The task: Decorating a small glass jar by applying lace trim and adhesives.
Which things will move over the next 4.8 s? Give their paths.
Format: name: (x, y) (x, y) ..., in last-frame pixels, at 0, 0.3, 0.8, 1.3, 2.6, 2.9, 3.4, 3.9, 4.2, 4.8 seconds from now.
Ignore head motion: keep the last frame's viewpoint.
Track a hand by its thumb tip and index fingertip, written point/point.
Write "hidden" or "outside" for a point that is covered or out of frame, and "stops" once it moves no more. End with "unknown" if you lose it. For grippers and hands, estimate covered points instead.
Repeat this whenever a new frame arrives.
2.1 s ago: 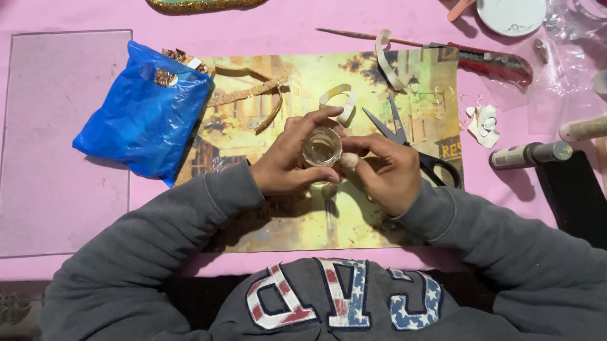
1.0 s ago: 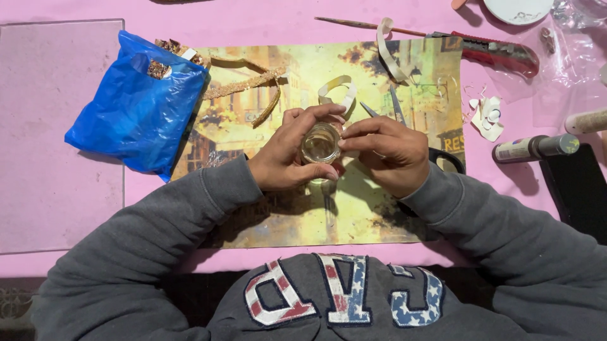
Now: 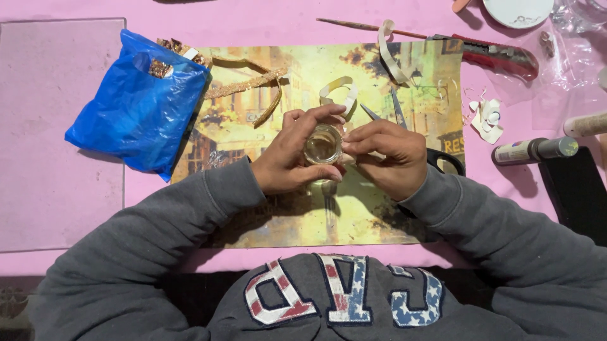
small glass jar with lace trim: (323, 147) (322, 146) (319, 151) (323, 179) (348, 153) (349, 155) (350, 156) (344, 155) (343, 148) (345, 138)
left hand: (343, 180)/(341, 106) (345, 178)/(340, 102) (327, 161)/(340, 99) (325, 166)/(356, 129) (338, 186)/(349, 138) (339, 164)/(349, 139) (342, 164)/(354, 140) (344, 202)/(343, 124) (151, 227)/(105, 222) (222, 221)/(217, 222)
right hand: (346, 151)/(346, 150) (342, 150)/(346, 147) (361, 144)/(359, 132) (349, 169)/(342, 159) (333, 194)/(336, 157) (329, 193)/(342, 167) (331, 191)/(343, 167) (332, 190)/(336, 153) (336, 185)/(335, 150) (336, 169)/(336, 138)

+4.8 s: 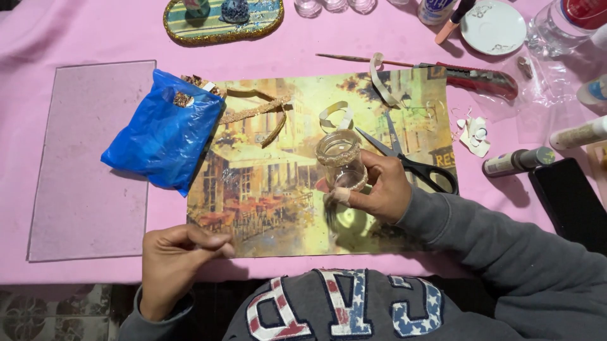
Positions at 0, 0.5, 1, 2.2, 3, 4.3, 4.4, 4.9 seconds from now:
small glass jar with lace trim: (342, 162) (347, 170) (343, 170) (322, 181) stops
left hand: (227, 244)/(222, 245) (224, 232)/(227, 244) (251, 246)/(256, 235) (319, 190)/(327, 162) (320, 190)/(328, 154) (338, 204)/(332, 170) stops
right hand: (334, 191)/(334, 162) (348, 203)/(327, 176) (343, 205)/(326, 178) (333, 217)/(354, 169) (366, 152)/(381, 151) (356, 243)/(375, 232) (353, 221)/(376, 225) (355, 196)/(341, 175)

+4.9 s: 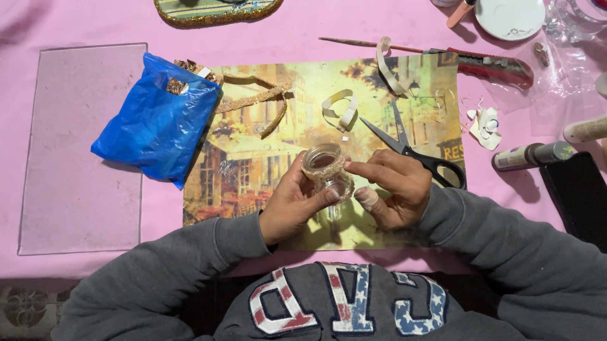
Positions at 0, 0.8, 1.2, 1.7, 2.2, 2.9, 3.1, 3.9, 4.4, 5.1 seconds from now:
small glass jar with lace trim: (328, 173) (329, 177) (330, 179) (331, 181) (328, 180) (331, 181) (329, 178) (328, 177) (330, 178) (312, 177)
left hand: (343, 194)/(334, 159) (345, 201)/(333, 163) (343, 200)/(341, 162) (343, 204)/(343, 160) (338, 214)/(340, 164) (349, 216)/(342, 166) (348, 214)/(340, 162) (344, 213)/(339, 158) (347, 213)/(339, 164) (331, 199)/(340, 149)
right hand: (360, 189)/(346, 167) (346, 213)/(347, 201) (367, 231)/(352, 204) (388, 205)/(372, 172) (352, 214)/(359, 197) (349, 217)/(360, 200) (356, 190)/(362, 199) (363, 213)/(363, 193) (352, 208)/(361, 200) (355, 166)/(362, 137)

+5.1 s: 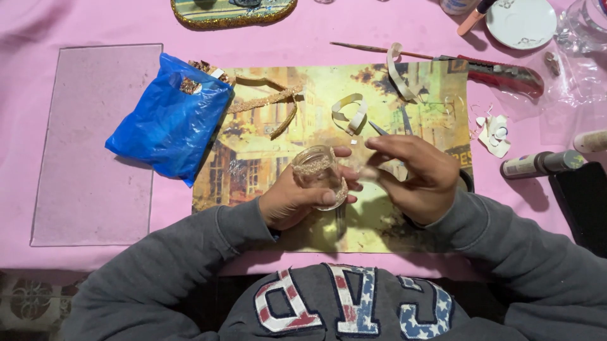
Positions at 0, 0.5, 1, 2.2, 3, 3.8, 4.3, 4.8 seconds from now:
small glass jar with lace trim: (321, 177) (322, 183) (339, 173) (336, 189) (334, 185) stops
left hand: (339, 199)/(349, 151) (340, 225)/(346, 160) (326, 193)/(333, 135) (334, 210)/(342, 171) (334, 237)/(326, 132) (343, 209)/(327, 131) (336, 214)/(328, 126) (335, 200)/(330, 131)
right hand: (364, 167)/(371, 139) (345, 231)/(318, 164) (339, 202)/(341, 156) (339, 215)/(341, 175) (338, 213)/(341, 166) (337, 214)/(341, 165) (334, 214)/(337, 175) (332, 211)/(335, 172)

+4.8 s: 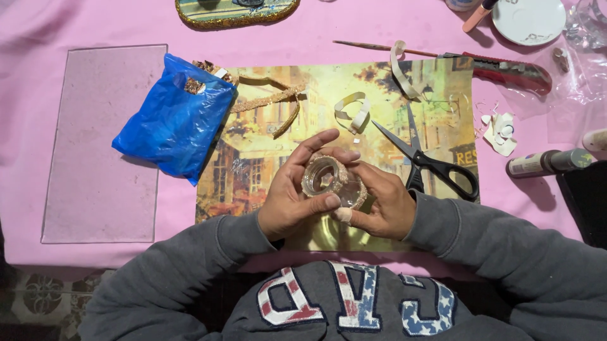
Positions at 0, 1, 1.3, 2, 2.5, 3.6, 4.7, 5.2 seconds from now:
small glass jar with lace trim: (334, 183) (330, 204) (327, 185) (331, 175) (330, 188) (334, 192) (332, 193) (324, 191)
left hand: (336, 202)/(331, 132) (325, 202)/(348, 145) (325, 183)/(328, 129) (312, 161)/(316, 126) (320, 164)/(336, 143) (334, 169)/(343, 163) (338, 180)/(341, 175) (320, 166)/(325, 161)
right hand: (334, 211)/(336, 172) (351, 178)/(350, 155) (340, 192)/(330, 161) (351, 164)/(339, 161) (352, 168)/(349, 149) (353, 170)/(350, 164) (349, 172)/(348, 161) (337, 171)/(337, 157)

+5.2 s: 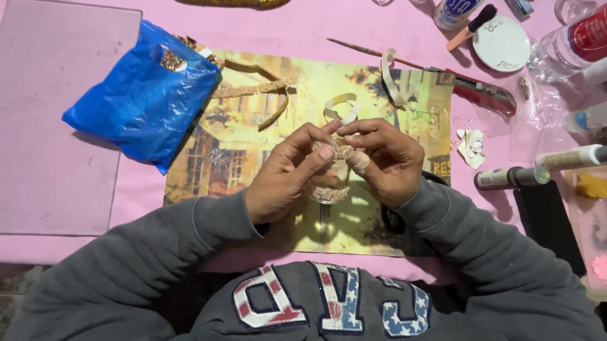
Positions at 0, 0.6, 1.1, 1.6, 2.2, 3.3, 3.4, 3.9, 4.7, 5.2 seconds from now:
small glass jar with lace trim: (330, 172) (328, 170) (327, 170) (327, 170) (328, 174) (326, 173) (328, 169) (331, 159) stops
left hand: (331, 147)/(333, 143) (331, 146)/(333, 144) (332, 146)/(334, 145) (331, 147)/(331, 144) (334, 150)/(334, 148) (332, 156)/(334, 153) (334, 161)/(337, 156) (336, 168)/(335, 161) (339, 174)/(314, 97) (334, 169)/(319, 99)
right hand: (346, 154)/(347, 140) (341, 149)/(346, 140) (339, 149)/(345, 140) (348, 146)/(347, 140) (345, 156)/(347, 145) (341, 158)/(345, 142) (342, 161)/(346, 136) (339, 168)/(364, 120) (337, 176)/(354, 108) (336, 169)/(349, 115)

